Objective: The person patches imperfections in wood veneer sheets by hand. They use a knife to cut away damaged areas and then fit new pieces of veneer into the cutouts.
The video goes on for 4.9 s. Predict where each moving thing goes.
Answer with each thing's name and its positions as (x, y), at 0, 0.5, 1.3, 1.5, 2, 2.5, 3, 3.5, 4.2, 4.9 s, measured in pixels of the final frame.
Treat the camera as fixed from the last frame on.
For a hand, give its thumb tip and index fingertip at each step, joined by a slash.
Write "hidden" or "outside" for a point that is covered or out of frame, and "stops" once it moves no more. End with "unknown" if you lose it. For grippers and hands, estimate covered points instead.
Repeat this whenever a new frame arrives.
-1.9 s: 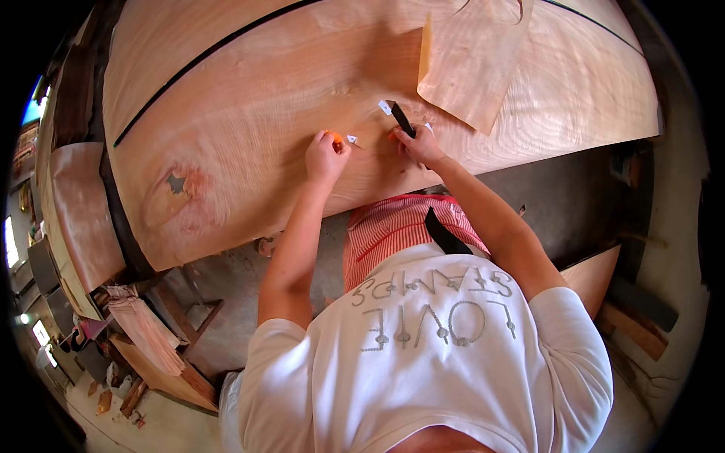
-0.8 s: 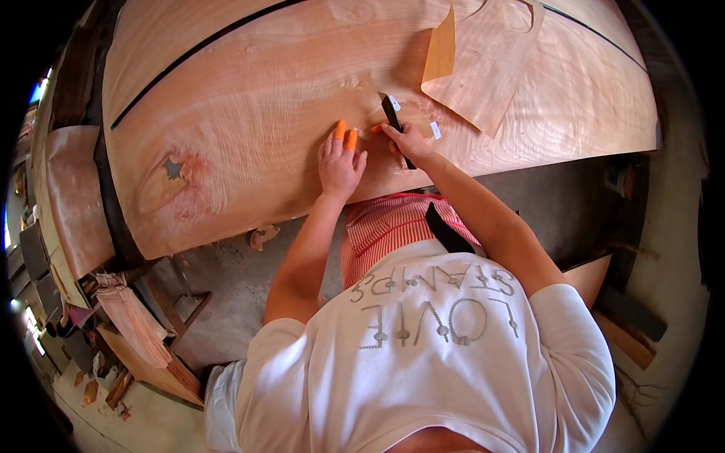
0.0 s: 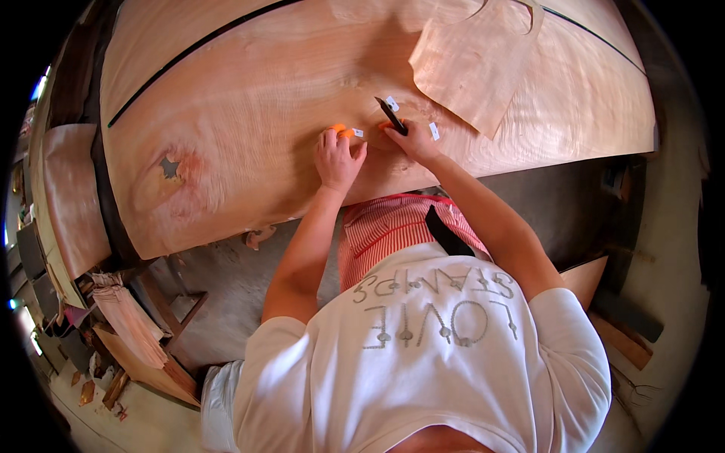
black-handled knife: (393, 118) (395, 118) (386, 116) (389, 116) (423, 129) (507, 143) (498, 134) (455, 170) (441, 175) (303, 75)
veneer sheet with leaf-shaped cutouts: (478, 66) (478, 66) (478, 66) (478, 66) (478, 66) (462, 53) (428, 53) (292, 207) (210, 374) (102, 233)
left hand: (362, 144)/(351, 135) (355, 137)/(352, 133) (354, 142)/(341, 123) (366, 158)/(354, 131) (367, 170)/(360, 146) (349, 147)/(332, 122) (339, 147)/(305, 125) (401, 214)/(403, 172) (180, 281)/(186, 267) (105, 187)/(112, 179)
right hand: (391, 134)/(393, 130) (385, 122)/(382, 124) (379, 128)/(379, 124) (378, 128)/(381, 128) (411, 133)/(405, 131) (500, 130)/(501, 133) (488, 117)/(492, 123) (432, 175)/(435, 175) (422, 181)/(427, 169) (290, 89)/(302, 86)

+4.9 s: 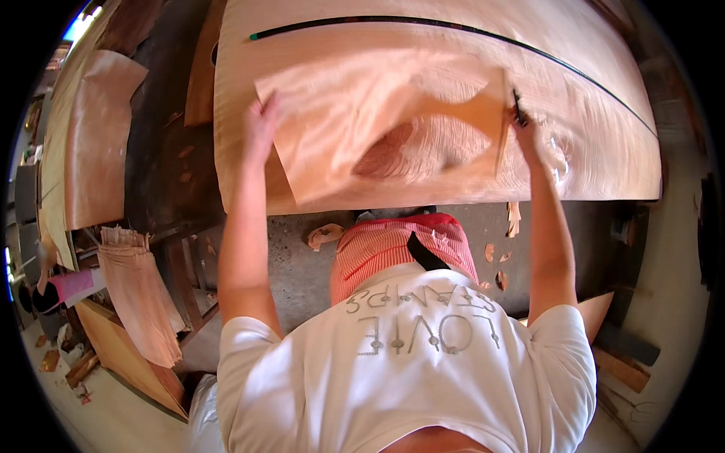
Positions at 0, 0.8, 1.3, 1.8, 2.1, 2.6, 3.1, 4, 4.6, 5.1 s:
black-handled knife: (519, 111) (532, 157) (529, 158) (560, 162) (582, 166) (539, 107) (535, 104) (397, 136) (419, 155) (421, 144)
veneer sheet with leaf-shaped cutouts: (383, 127) (414, 142) (418, 143) (425, 157) (429, 123) (424, 110) (415, 115) (415, 122) (410, 148) (410, 145)
left hand: (277, 94)/(283, 92) (326, 184)/(339, 177) (350, 202)/(360, 173) (325, 167)/(326, 169) (310, 114)/(306, 123) (355, 96)/(348, 80) (364, 151)/(356, 126) (359, 162)/(351, 140) (344, 117)/(340, 110) (343, 104)/(337, 95)
right hand: (508, 115)/(509, 116) (527, 153)/(520, 149) (518, 155)/(520, 160) (554, 173)/(550, 170) (571, 165)/(571, 168) (525, 110)/(529, 115) (520, 106)/(528, 104) (395, 143)/(391, 142) (417, 160)/(423, 164) (418, 149)/(418, 146)

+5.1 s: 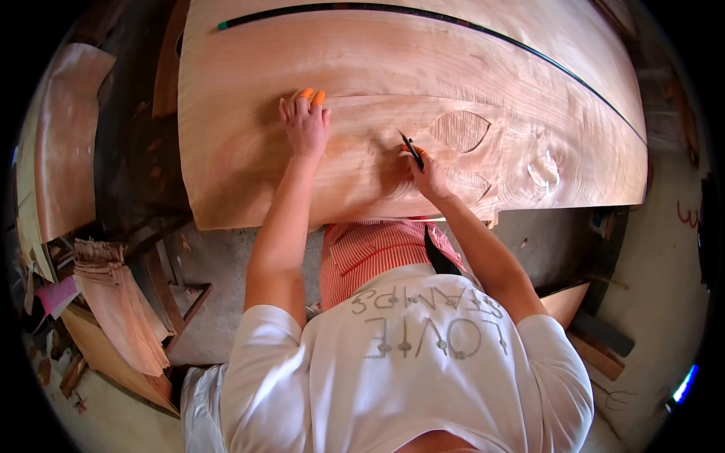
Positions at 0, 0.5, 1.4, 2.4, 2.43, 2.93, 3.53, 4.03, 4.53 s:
black-handled knife: (413, 153) (351, 149) (421, 148) (373, 94) (373, 94) (422, 171) (446, 156) (430, 115) (427, 191)
veneer sheet with leaf-shaped cutouts: (402, 156) (393, 154) (393, 154) (393, 154) (393, 154) (393, 154) (393, 154) (400, 157) (388, 182)
left hand: (328, 108)/(322, 98) (298, 133)/(280, 118) (316, 134)/(296, 117) (318, 131)/(298, 112) (325, 131)/(310, 111) (338, 132)/(336, 111) (342, 134)/(336, 110) (344, 137)/(345, 126) (346, 137)/(349, 123)
right hand: (410, 159)/(410, 154) (367, 169)/(357, 140) (446, 139)/(415, 146) (395, 97)/(390, 93) (393, 97)/(389, 94) (426, 188)/(430, 180) (442, 159)/(453, 135) (435, 124)/(437, 116) (445, 189)/(438, 178)

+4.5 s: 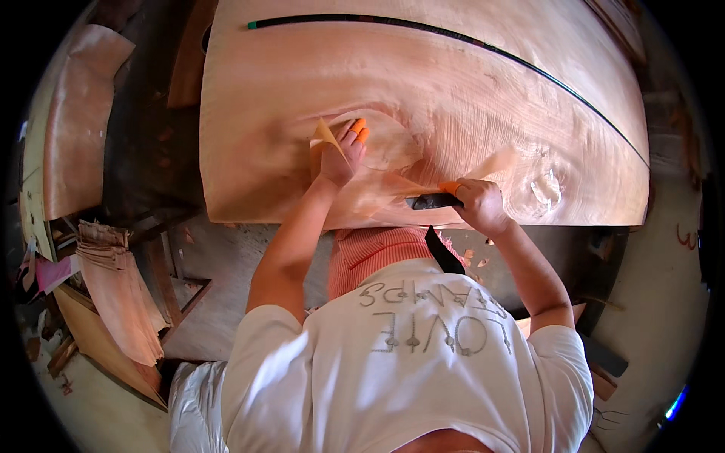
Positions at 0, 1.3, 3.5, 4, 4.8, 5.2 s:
black-handled knife: (437, 200) (570, 241) hidden (667, 196) (702, 253) (703, 257)
veneer sheet with leaf-shaped cutouts: (399, 190) (634, 130) stops
long white tape strip: hidden hidden hidden (697, 205) (697, 260) (700, 265)
left hand: (364, 145)/(367, 132) (400, 188)/(404, 156) (412, 187)/(395, 155) (408, 194)/(388, 182) (413, 188)/(398, 158) (407, 189)/(391, 155)
right hand: (453, 200)/(448, 188) (568, 242)/(566, 236) (703, 216)/(703, 208) (674, 184)/(670, 181) unknown

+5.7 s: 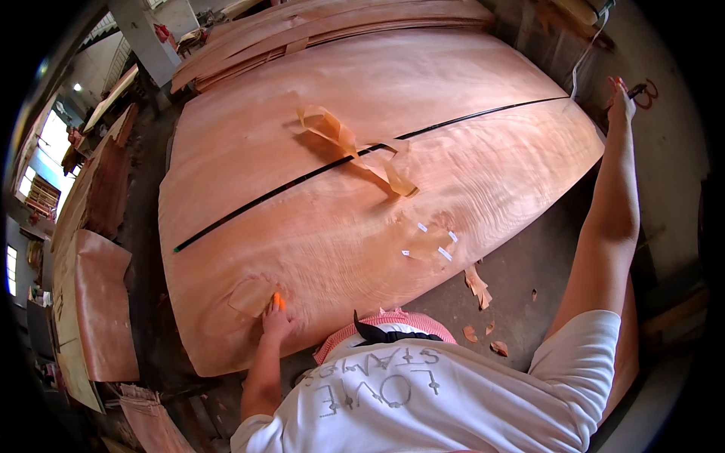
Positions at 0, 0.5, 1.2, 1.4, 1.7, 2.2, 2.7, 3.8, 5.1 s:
black-handled knife: (629, 95) (611, 68) (619, 105) (624, 91) (625, 89) (594, 112) (515, 166) (337, 329) (306, 289)
long white tape strip: (585, 57) (585, 57) (606, 91) (609, 83) (608, 77) (580, 104) hidden (317, 337) (295, 298)
right hand: (618, 81)/(615, 77) (597, 61)/(594, 56) (610, 84)/(598, 82) (609, 84)/(602, 85) (611, 73)/(602, 69) (605, 91)/(603, 87) (511, 155)/(503, 155) (332, 323)/(329, 327) (297, 298)/(302, 301)

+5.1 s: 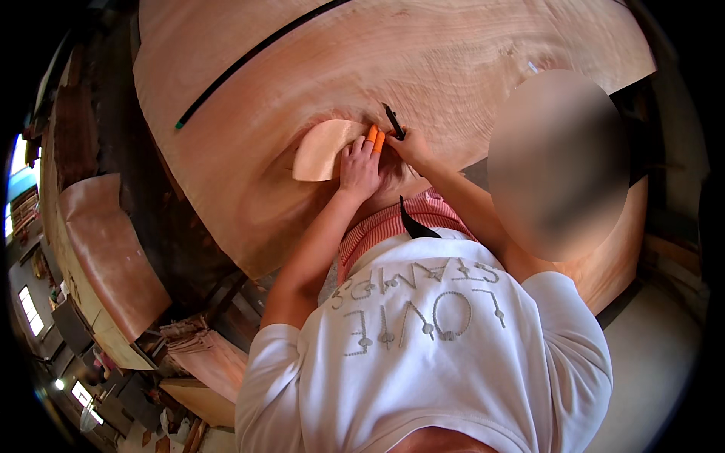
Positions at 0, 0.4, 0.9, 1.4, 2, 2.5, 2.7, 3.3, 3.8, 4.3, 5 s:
black-handled knife: (395, 125) (412, 147) (452, 154) (419, 138) (347, 124) (352, 110) (386, 139) (376, 161) (357, 151) (299, 145) (400, 195)
long white tape strip: (385, 138) (393, 146) (429, 156) (386, 145) (317, 130) (339, 127) (357, 149) (359, 171) (332, 165) (289, 163) (290, 167)
left hand: (385, 165)/(378, 138) (389, 175)/(388, 149) (351, 156)/(338, 138) (347, 161)/(332, 141) (335, 153)/(321, 139) (332, 147)/(327, 135) (331, 152)/(325, 144) (367, 196)/(365, 173) (325, 185)/(308, 167) (300, 191)/(286, 176) (297, 201)/(294, 182)
right hand: (385, 138)/(389, 140) (419, 155)/(420, 154) (437, 155)/(435, 161) (402, 141)/(400, 146) (329, 129)/(335, 132) (359, 125)/(365, 126) (370, 149)/(378, 156) (381, 174)/(388, 172) (345, 162)/(342, 157) (301, 159)/(307, 149) (387, 195)/(383, 194)

